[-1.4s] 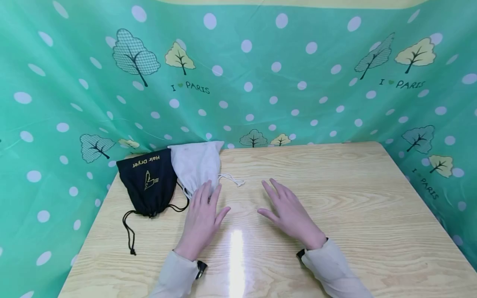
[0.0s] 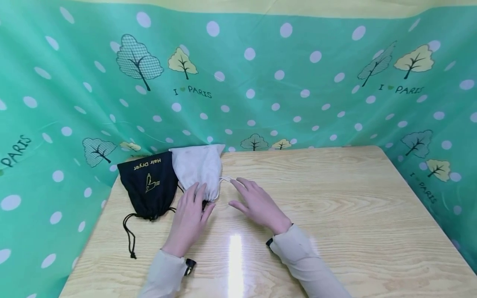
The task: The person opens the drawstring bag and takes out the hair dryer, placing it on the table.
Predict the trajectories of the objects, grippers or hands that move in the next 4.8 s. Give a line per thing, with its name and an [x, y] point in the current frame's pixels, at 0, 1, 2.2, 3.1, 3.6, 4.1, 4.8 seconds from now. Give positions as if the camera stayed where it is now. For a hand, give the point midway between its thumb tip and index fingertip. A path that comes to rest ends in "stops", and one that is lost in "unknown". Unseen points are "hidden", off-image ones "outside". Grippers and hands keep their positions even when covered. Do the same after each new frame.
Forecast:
left hand: [206, 195] [199, 189] [201, 189] [203, 192] stops
right hand: [227, 192] [210, 189] [204, 188] [204, 190] stops

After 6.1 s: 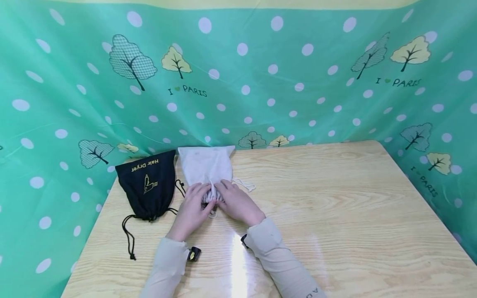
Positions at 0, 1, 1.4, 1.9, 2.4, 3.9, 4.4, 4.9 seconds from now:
light gray drawstring bag: [207, 171] [208, 171] [210, 171] [214, 171] [213, 172] [215, 171] [218, 171] [224, 171]
left hand: [210, 194] [211, 194] [213, 194] [216, 194] [207, 184] [215, 185] [219, 185] [227, 186]
right hand: [212, 193] [213, 193] [214, 193] [218, 193] [223, 187] [220, 184] [223, 185] [231, 186]

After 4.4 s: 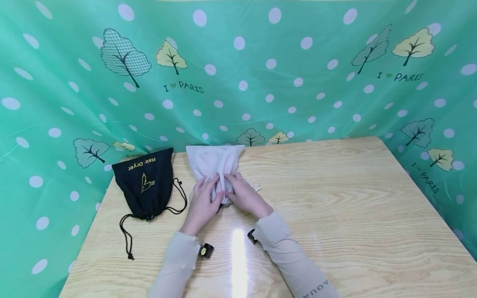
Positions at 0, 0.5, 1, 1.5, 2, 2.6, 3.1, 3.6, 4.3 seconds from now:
light gray drawstring bag: [216, 170] [222, 170] [227, 169] [228, 169] [232, 169] [237, 169] [241, 169] [244, 168] [250, 167]
left hand: [217, 184] [225, 185] [228, 185] [231, 185] [235, 186] [241, 185] [245, 185] [249, 184] [255, 184]
right hand: [222, 184] [229, 184] [233, 184] [235, 185] [239, 185] [244, 185] [250, 185] [253, 185] [259, 184]

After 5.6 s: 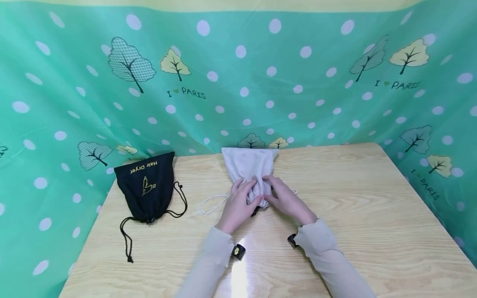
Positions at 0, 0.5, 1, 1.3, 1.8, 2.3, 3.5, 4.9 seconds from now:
left hand: [256, 188] [252, 193] [251, 203] [251, 203] [250, 203] [251, 203] [248, 204] [246, 204]
right hand: [261, 188] [260, 194] [258, 197] [257, 197] [259, 196] stops

